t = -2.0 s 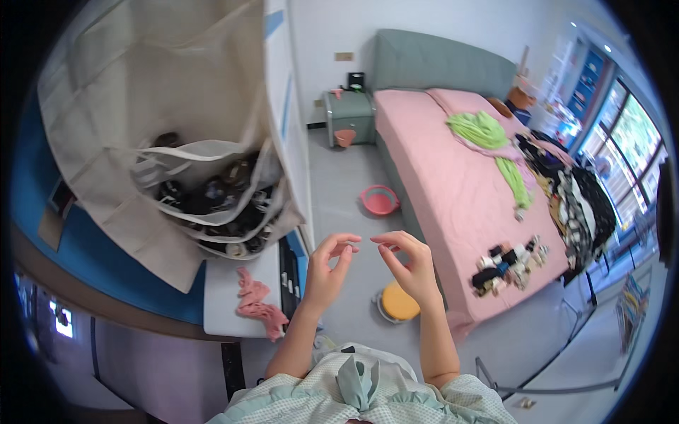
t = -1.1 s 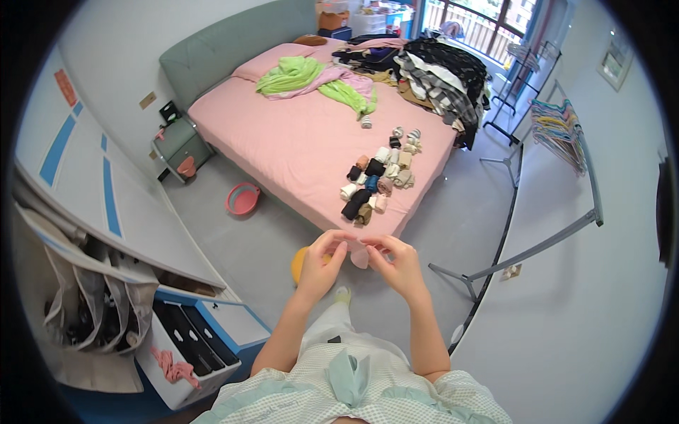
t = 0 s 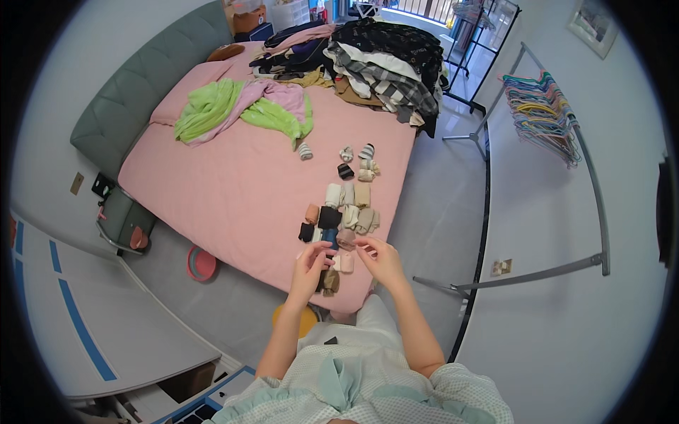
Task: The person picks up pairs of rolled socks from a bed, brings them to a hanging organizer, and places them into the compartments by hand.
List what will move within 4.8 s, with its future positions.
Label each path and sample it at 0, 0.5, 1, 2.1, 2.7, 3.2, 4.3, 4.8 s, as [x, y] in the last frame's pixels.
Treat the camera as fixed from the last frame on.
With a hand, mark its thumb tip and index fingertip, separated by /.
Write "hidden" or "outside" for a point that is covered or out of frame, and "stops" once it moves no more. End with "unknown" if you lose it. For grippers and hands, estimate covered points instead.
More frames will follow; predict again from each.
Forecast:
cream and gray rolled socks: [368, 164] [368, 164] [368, 164] [369, 154] [363, 156] [346, 207] [337, 282] [305, 339]
left hand: [325, 253]/[328, 244] [359, 198]/[363, 196] [365, 173]/[366, 174] [370, 157]/[364, 153] [358, 169]/[355, 165] [353, 231]/[349, 226] [351, 291]/[330, 279] [314, 350]/[293, 341]
right hand: [360, 249]/[358, 241] [378, 185]/[376, 182] [379, 181]/[379, 175] [376, 156]/[374, 153] [364, 165]/[369, 160] [351, 215]/[360, 207] [350, 274]/[347, 264] [325, 347]/[304, 328]

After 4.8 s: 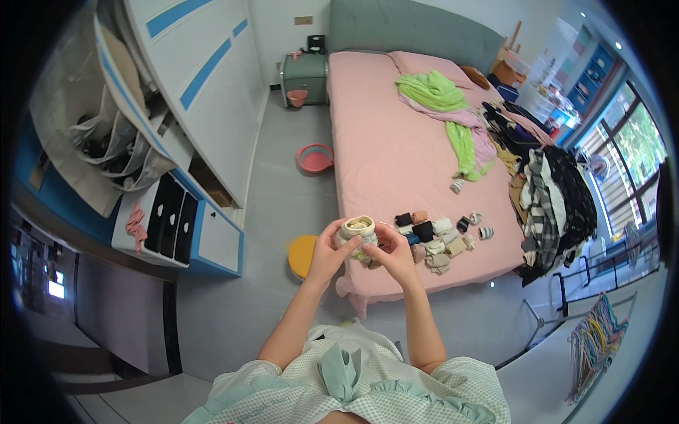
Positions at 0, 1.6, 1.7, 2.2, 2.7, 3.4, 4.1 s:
cream and gray rolled socks: [359, 230] [121, 173] [117, 162] [92, 118] [88, 107] [103, 113] [97, 115]
left hand: [358, 237]/[354, 220] [118, 180]/[118, 173] [113, 167]/[113, 161] [94, 138]/[99, 136] [97, 124]/[105, 127] [99, 122]/[105, 127] [102, 142]/[104, 129]
right hand: [363, 247]/[367, 226] [121, 176]/[121, 161] [117, 164]/[116, 149] [96, 123]/[98, 107] [94, 109]/[92, 97] [107, 114]/[105, 110] [101, 122]/[97, 118]

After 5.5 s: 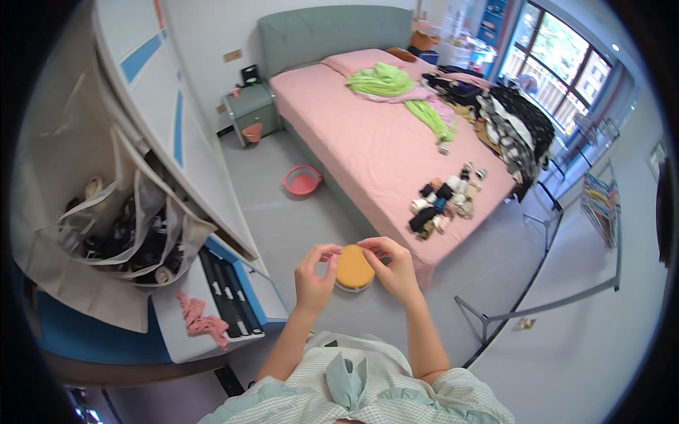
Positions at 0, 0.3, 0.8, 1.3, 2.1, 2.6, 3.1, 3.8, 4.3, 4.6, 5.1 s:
white and gray striped rolled socks: [443, 149] [443, 149] [443, 149] [443, 149] [443, 149] [443, 149] [441, 153] [463, 134] [479, 131] [478, 140] [472, 162]
left hand: [334, 256]/[338, 250] [417, 265]/[420, 260] [465, 241]/[467, 239] [473, 192]/[474, 190] [461, 173]/[462, 171] [452, 169]/[449, 166] [438, 158]/[430, 157] [465, 141]/[455, 137] [482, 140]/[473, 132] [482, 150]/[473, 142] [476, 171]/[466, 162]
right hand: [368, 252]/[364, 244] [448, 269]/[448, 260] [484, 256]/[484, 248] [486, 201]/[485, 195] [470, 167]/[468, 165] [456, 166]/[454, 162] [443, 162]/[443, 160] [464, 147]/[466, 144] [479, 146]/[478, 136] [478, 157]/[476, 147] [473, 178]/[470, 166]

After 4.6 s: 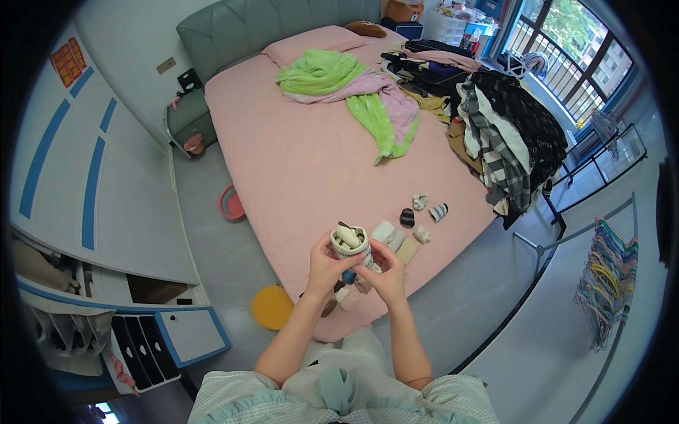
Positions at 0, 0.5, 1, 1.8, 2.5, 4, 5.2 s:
white and gray striped rolled socks: [350, 243] [287, 322] [283, 356] [298, 389] [208, 414] [105, 360] hidden
left hand: [363, 256]/[353, 233] [302, 330]/[290, 308] [294, 359]/[282, 333] [308, 375]/[292, 357] [206, 404]/[198, 392] [113, 368]/[103, 359] [46, 318]/[55, 315]
right hand: [354, 268]/[364, 238] [298, 336]/[306, 307] [299, 362]/[293, 334] [294, 383]/[284, 375] [210, 403]/[196, 396] [108, 362]/[102, 350] unknown

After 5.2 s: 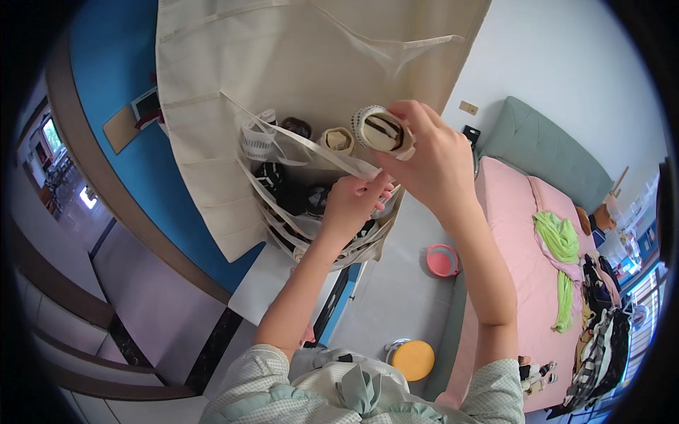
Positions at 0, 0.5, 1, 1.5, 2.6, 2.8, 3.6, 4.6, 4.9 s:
white and gray striped rolled socks: [382, 131] [371, 141] [353, 142] [361, 146] [361, 146] [361, 146] hidden hidden hidden
left hand: [387, 171]/[389, 190] [393, 184]/[397, 193] [398, 182]/[398, 190] [396, 192]/[396, 171] [413, 302]/[420, 291] [439, 340]/[447, 333] outside [534, 397]/[534, 398] [535, 392]/[534, 393]
right hand: [385, 148]/[400, 115] [381, 150]/[387, 139] [356, 149]/[371, 142] [378, 134]/[378, 125] [447, 295]/[439, 291] [468, 340]/[463, 334] outside [534, 413]/[536, 410] [541, 405]/[542, 403]

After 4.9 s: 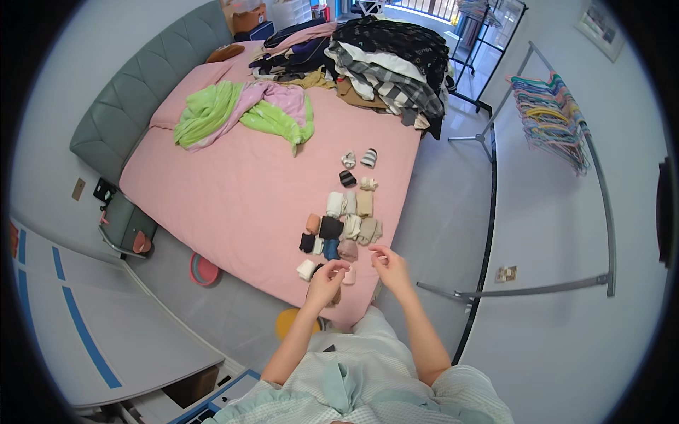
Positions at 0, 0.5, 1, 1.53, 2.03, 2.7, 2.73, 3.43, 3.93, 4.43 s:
striped rolled socks with black toe: [369, 158] [369, 158] [369, 158] [371, 162] [377, 163] [363, 219] [363, 224] [402, 277] [399, 331] [328, 408]
left hand: [343, 270]/[346, 267] [357, 215]/[359, 214] [364, 187]/[363, 183] [367, 176]/[363, 166] [373, 171]/[362, 171] [365, 233]/[353, 218] [366, 237]/[353, 221] [402, 294]/[382, 270] [387, 343]/[378, 320] [318, 415]/[325, 397]
right hand: [375, 256]/[373, 249] [373, 203]/[372, 199] [372, 183]/[374, 176] [370, 179]/[373, 172] [380, 176]/[383, 167] [370, 234]/[376, 213] [371, 237]/[378, 215] [402, 279]/[402, 249] [403, 326]/[387, 301] [329, 396]/[306, 377]

